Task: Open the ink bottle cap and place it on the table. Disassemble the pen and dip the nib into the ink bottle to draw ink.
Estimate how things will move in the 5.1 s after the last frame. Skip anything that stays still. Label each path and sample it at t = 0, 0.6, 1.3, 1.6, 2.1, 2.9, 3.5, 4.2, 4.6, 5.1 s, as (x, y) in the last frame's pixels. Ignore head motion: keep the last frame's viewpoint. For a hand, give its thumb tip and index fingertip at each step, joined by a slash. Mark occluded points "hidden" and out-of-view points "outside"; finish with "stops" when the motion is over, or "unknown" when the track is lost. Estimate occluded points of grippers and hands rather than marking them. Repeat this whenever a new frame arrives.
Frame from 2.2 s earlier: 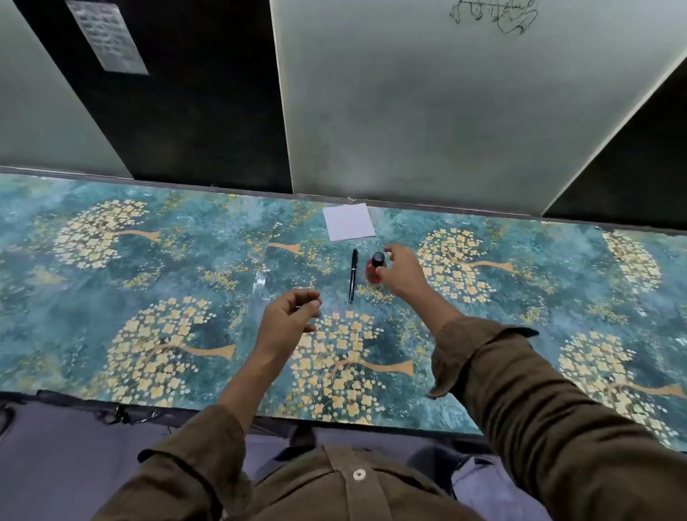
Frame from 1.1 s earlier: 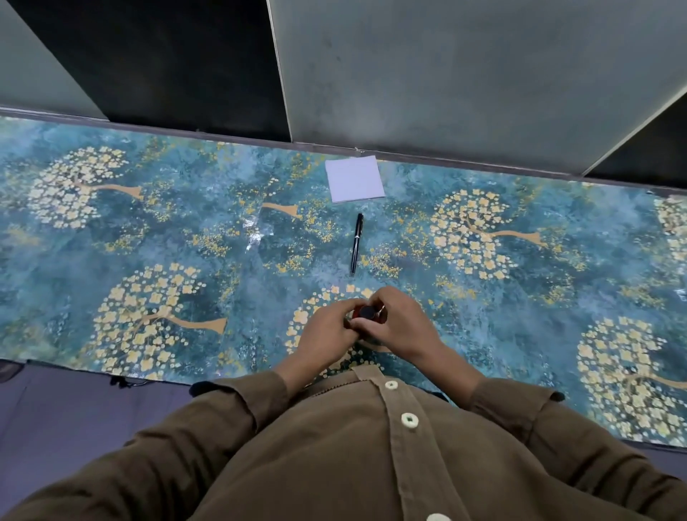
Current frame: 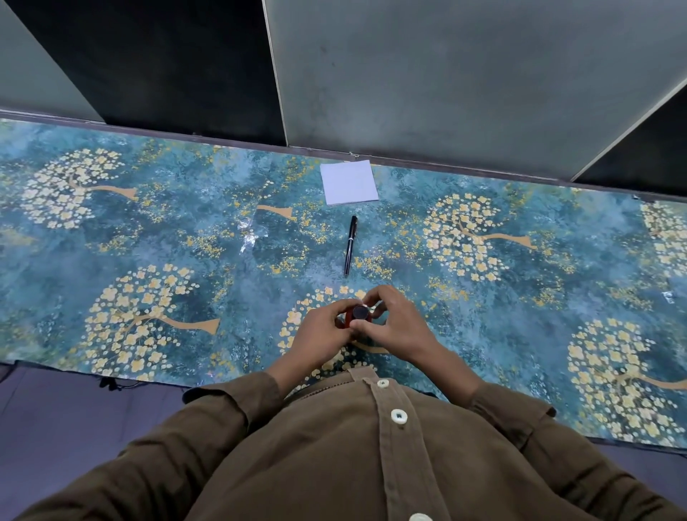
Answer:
red ink bottle: (351, 318) (351, 319) (352, 318) (351, 318) (352, 317) (358, 317) (376, 304) (373, 310) stops
black bottle cap: (361, 313) (361, 313) (361, 313) (360, 312) (361, 312) (376, 299) (403, 311) stops
black pen barrel: (348, 260) (348, 260) (348, 260) (348, 260) (348, 260) (348, 260) (348, 260) (348, 260) (350, 253) (328, 281)
black pen cap with clip: (353, 228) (353, 228) (353, 228) (353, 228) (353, 228) (353, 228) (353, 228) (353, 228) (347, 228) (316, 235)
left hand: (356, 331)/(365, 304) (357, 331)/(365, 303) (356, 329)/(364, 302) (357, 330)/(365, 303) (357, 328)/(365, 302) (368, 334)/(367, 306) (387, 321)/(383, 294) (317, 280)/(311, 265) (301, 283)/(298, 268) (323, 242)/(328, 257)
right hand: (353, 322)/(363, 304) (360, 321)/(360, 305) (355, 321)/(363, 304) (358, 321)/(358, 301) (354, 320)/(363, 303) (375, 305)/(375, 294) (401, 321)/(402, 316) (351, 250)/(365, 256) (353, 257)/(359, 260) (320, 286)/(334, 298)

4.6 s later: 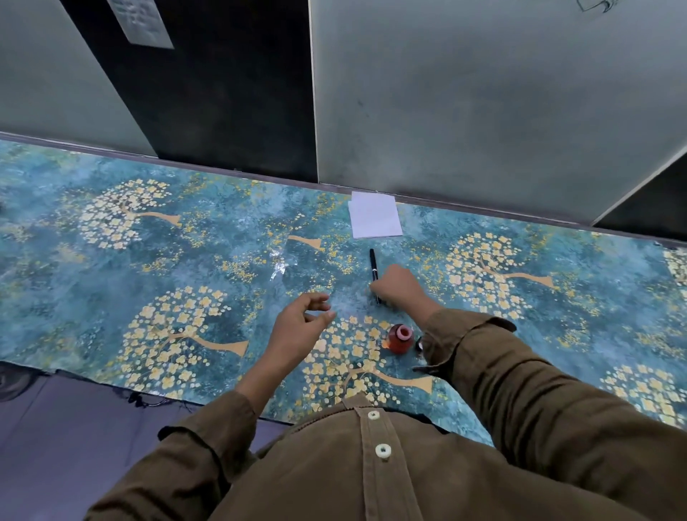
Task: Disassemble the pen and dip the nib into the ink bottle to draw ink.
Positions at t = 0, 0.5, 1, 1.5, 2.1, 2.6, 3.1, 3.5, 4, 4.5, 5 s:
black pen barrel: (376, 284) (358, 309) (333, 316) (323, 305) (320, 303) (323, 305) (325, 308) (317, 305) (287, 295) (301, 298) (314, 306)
black pen cap with clip: (372, 260) (347, 265) (358, 280) (345, 285) (339, 282) (343, 283) (347, 288) (365, 278) (318, 323) stops
pen nib section: hidden hidden hidden hidden hidden hidden hidden (329, 294) (294, 282) (309, 286) (325, 289)
left hand: (331, 310)/(328, 296) (356, 272)/(360, 286) (346, 288)/(351, 311) (331, 294)/(336, 315) (324, 292)/(323, 314) (326, 297)/(330, 315) (328, 302)/(327, 321) (319, 302)/(322, 320) (286, 291)/(295, 306) (303, 299)/(311, 305) (313, 306)/(320, 319)
right hand: (378, 288)/(384, 291) (352, 313)/(364, 326) (353, 280)/(348, 288) (343, 282)/(340, 289) (342, 279)/(338, 289) (347, 279)/(342, 287) (352, 283)/(349, 293) (372, 273)/(367, 281) (318, 325)/(324, 335) (325, 292)/(326, 300) (318, 297)/(316, 300)

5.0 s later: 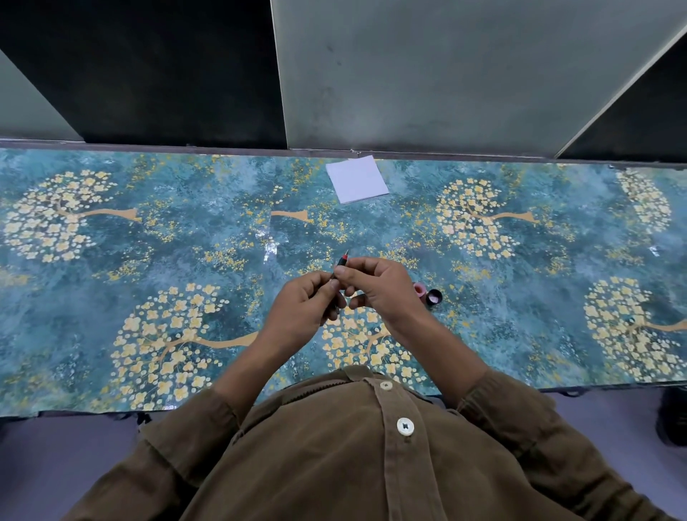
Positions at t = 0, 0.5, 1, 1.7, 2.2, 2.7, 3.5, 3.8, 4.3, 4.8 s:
black pen barrel: (334, 281) (337, 281) (340, 280) hidden hidden (341, 283) (334, 295) (313, 320) (330, 298) (350, 269)
pen nib section: (342, 262) (345, 264) (350, 263) (351, 263) (352, 261) (352, 262) (362, 280) (352, 302) hidden hidden
left hand: (333, 282)/(342, 294) (335, 285)/(344, 294) (341, 283)/(348, 293) (345, 280)/(352, 289) (342, 282)/(350, 290) (345, 282)/(349, 294) (328, 285)/(337, 294) (320, 282)/(326, 287) (318, 272)/(319, 271) (339, 296)/(346, 290)
right hand: (338, 272)/(336, 274) (339, 274)/(333, 272) (346, 272)/(342, 271) (340, 269)/(348, 277) (341, 271)/(345, 274) (344, 271)/(345, 276) (361, 278)/(361, 281) (347, 299)/(358, 298) (337, 285)/(333, 302) (341, 276)/(340, 273)

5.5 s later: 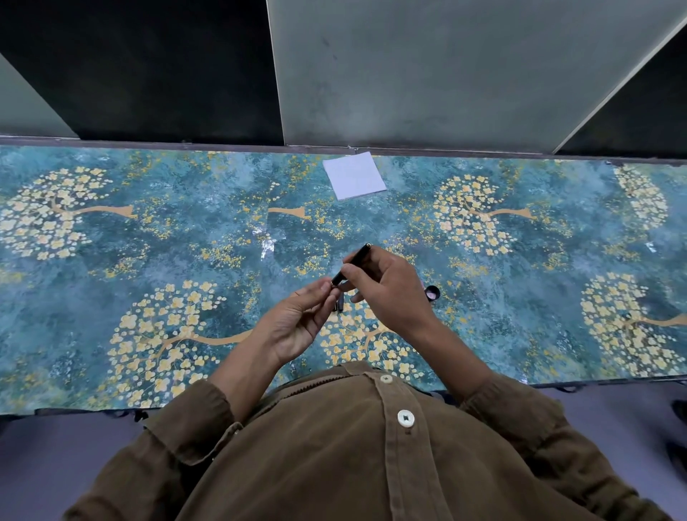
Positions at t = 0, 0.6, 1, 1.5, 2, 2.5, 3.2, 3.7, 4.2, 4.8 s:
black pen barrel: (351, 265) (351, 266) (350, 267) (378, 258) (351, 295) stops
red ink converter: hidden hidden hidden (333, 290) (320, 293) (354, 290) (432, 264) (427, 271) (418, 278) (415, 277)
left hand: (329, 290)/(332, 281) (330, 289)/(335, 280) (329, 290)/(337, 279) (327, 301)/(328, 292) (317, 304)/(316, 297) (351, 301)/(352, 293) (432, 274)/(433, 271) (427, 279)/(430, 277) (422, 283)/(421, 283) (416, 286)/(422, 284)
right hand: (346, 266)/(345, 265) (344, 267)/(343, 266) (344, 269)/(342, 268) (373, 256)/(370, 259) (346, 315)/(360, 301) (357, 295)/(354, 294) (435, 267)/(432, 260) (433, 272)/(426, 265) (428, 277)/(418, 271) (421, 275)/(419, 271)

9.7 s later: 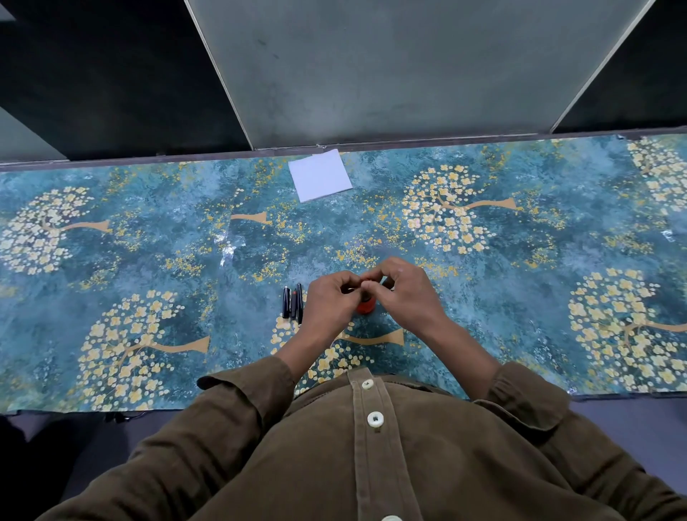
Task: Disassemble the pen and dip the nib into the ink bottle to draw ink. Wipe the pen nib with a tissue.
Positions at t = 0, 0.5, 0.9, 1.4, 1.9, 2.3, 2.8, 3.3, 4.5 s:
red ink converter: hidden hidden hidden hidden (368, 284) (371, 284) (346, 279) (323, 308) (277, 273)
white tissue: (320, 175) (320, 175) (320, 175) (320, 175) (320, 175) (320, 175) (320, 175) (320, 175) (304, 177)
left hand: (364, 290)/(368, 290) (362, 291)/(367, 289) (362, 291)/(367, 288) (361, 291)/(366, 289) (367, 289)/(359, 275) (323, 304)/(322, 297) (338, 311)/(336, 302) (333, 312)/(332, 314) (285, 273)/(285, 280)
right hand: (364, 284)/(364, 281) (364, 283)/(363, 282) (364, 283)/(364, 281) (364, 283)/(364, 281) (368, 273)/(372, 275) (382, 269)/(384, 271) (367, 281)/(367, 282) (340, 322)/(340, 319) (313, 175)/(310, 174)

